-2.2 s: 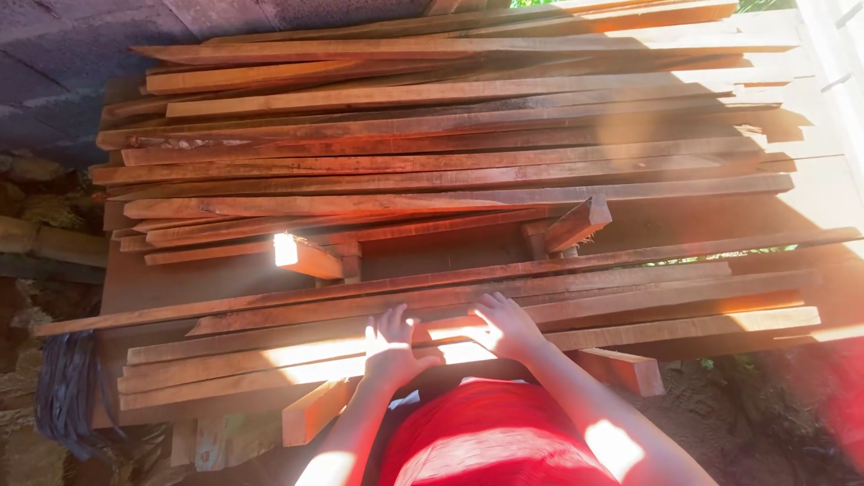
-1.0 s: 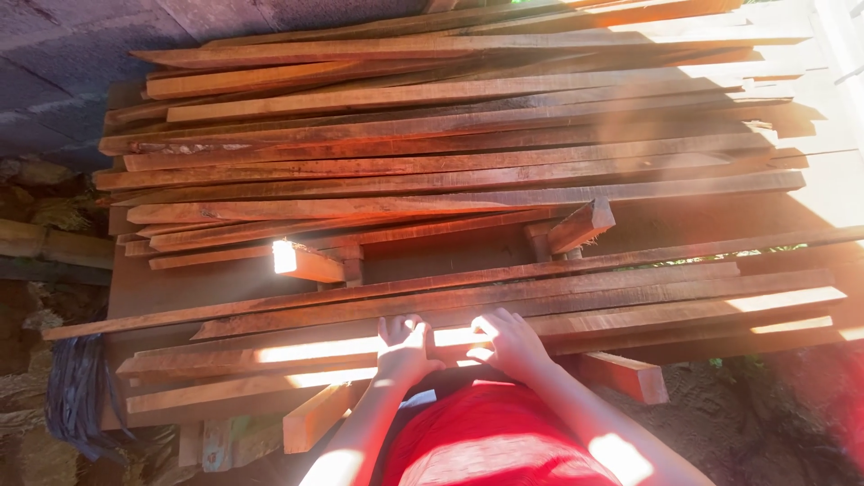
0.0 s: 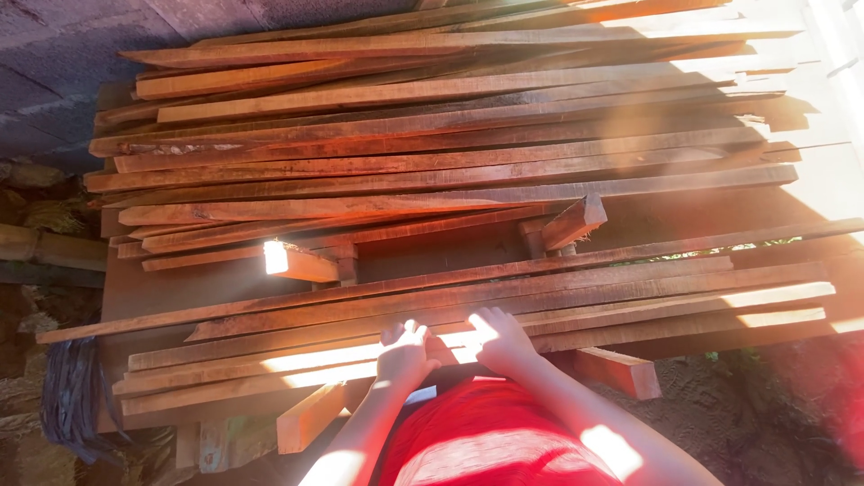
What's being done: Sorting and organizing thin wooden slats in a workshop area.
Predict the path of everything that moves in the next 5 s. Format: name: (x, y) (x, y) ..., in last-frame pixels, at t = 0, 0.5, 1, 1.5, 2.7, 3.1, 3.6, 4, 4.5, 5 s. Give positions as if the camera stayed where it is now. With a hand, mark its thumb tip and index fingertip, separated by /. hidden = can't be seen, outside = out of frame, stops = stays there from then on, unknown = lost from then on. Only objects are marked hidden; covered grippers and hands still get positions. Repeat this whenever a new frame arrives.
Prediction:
long wooden slat with pointed tip: (459, 43) (459, 43) (459, 43) (459, 43) (459, 43) (459, 43) (459, 43) (417, 73) (449, 67) (480, 321)
left hand: (439, 368)/(425, 337) (443, 365)/(427, 320) (451, 367)/(438, 325) (450, 359)/(442, 320) (453, 281)/(437, 276) (396, 128)/(375, 106) (369, 78)/(341, 56) (365, 75)/(350, 48) (385, 62)/(373, 24) (415, 336)/(406, 314)
right hand: (480, 345)/(472, 313) (481, 343)/(466, 325) (484, 342)/(468, 320) (462, 273)/(477, 245) (452, 202)/(458, 175) (454, 121)/(474, 99) (474, 51)/(492, 34) (469, 67)/(473, 41) (519, 52)/(536, 13) (517, 324)/(512, 298)

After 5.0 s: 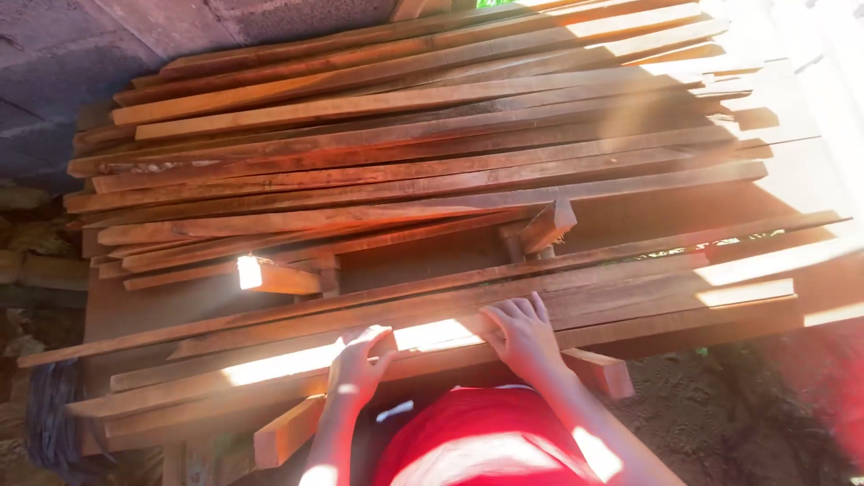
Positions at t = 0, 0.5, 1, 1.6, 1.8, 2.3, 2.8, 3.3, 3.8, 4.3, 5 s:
long wooden slat with pointed tip: (456, 331) (456, 328) (455, 332) (452, 339) (445, 341) (446, 347) (449, 344) (450, 341) (448, 340) (452, 340) (447, 346)
left hand: (392, 349)/(384, 327) (399, 342)/(391, 322) (423, 362)/(407, 328) (417, 362)/(407, 327) (416, 362)/(407, 328) (418, 372)/(407, 336) (420, 363)/(409, 325) (421, 361)/(409, 324) (421, 358)/(407, 324) (421, 363)/(409, 327) (433, 371)/(410, 327)
right hand: (490, 334)/(485, 309) (478, 331)/(481, 308) (476, 335)/(474, 317) (474, 344)/(477, 315) (474, 341)/(473, 318) (467, 353)/(476, 332) (464, 348)/(471, 327) (464, 347)/(465, 324) (462, 348)/(466, 322) (460, 347)/(465, 330) (475, 362)/(456, 330)

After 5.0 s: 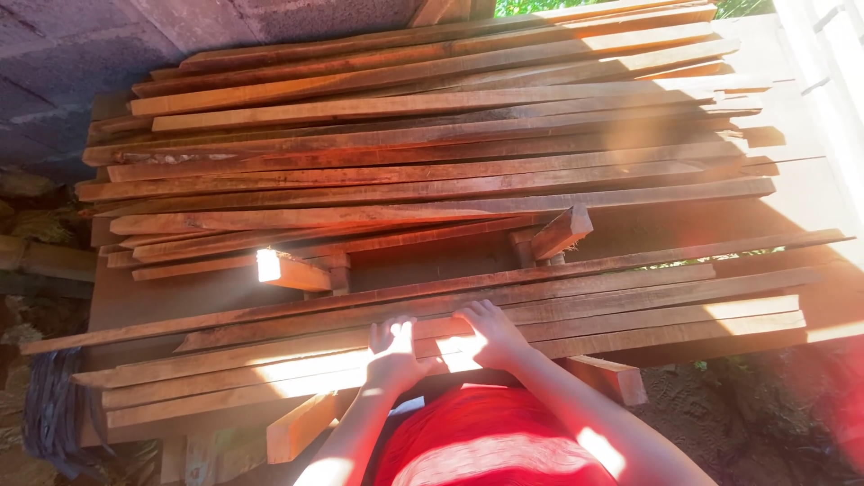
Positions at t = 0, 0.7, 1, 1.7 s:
left hand: (437, 358)/(415, 315) (463, 369)/(426, 314) (458, 370)/(427, 311) (454, 370)/(431, 316)
right hand: (478, 350)/(460, 317) (461, 362)/(460, 305) (454, 365)/(460, 304) (437, 288)/(453, 279)

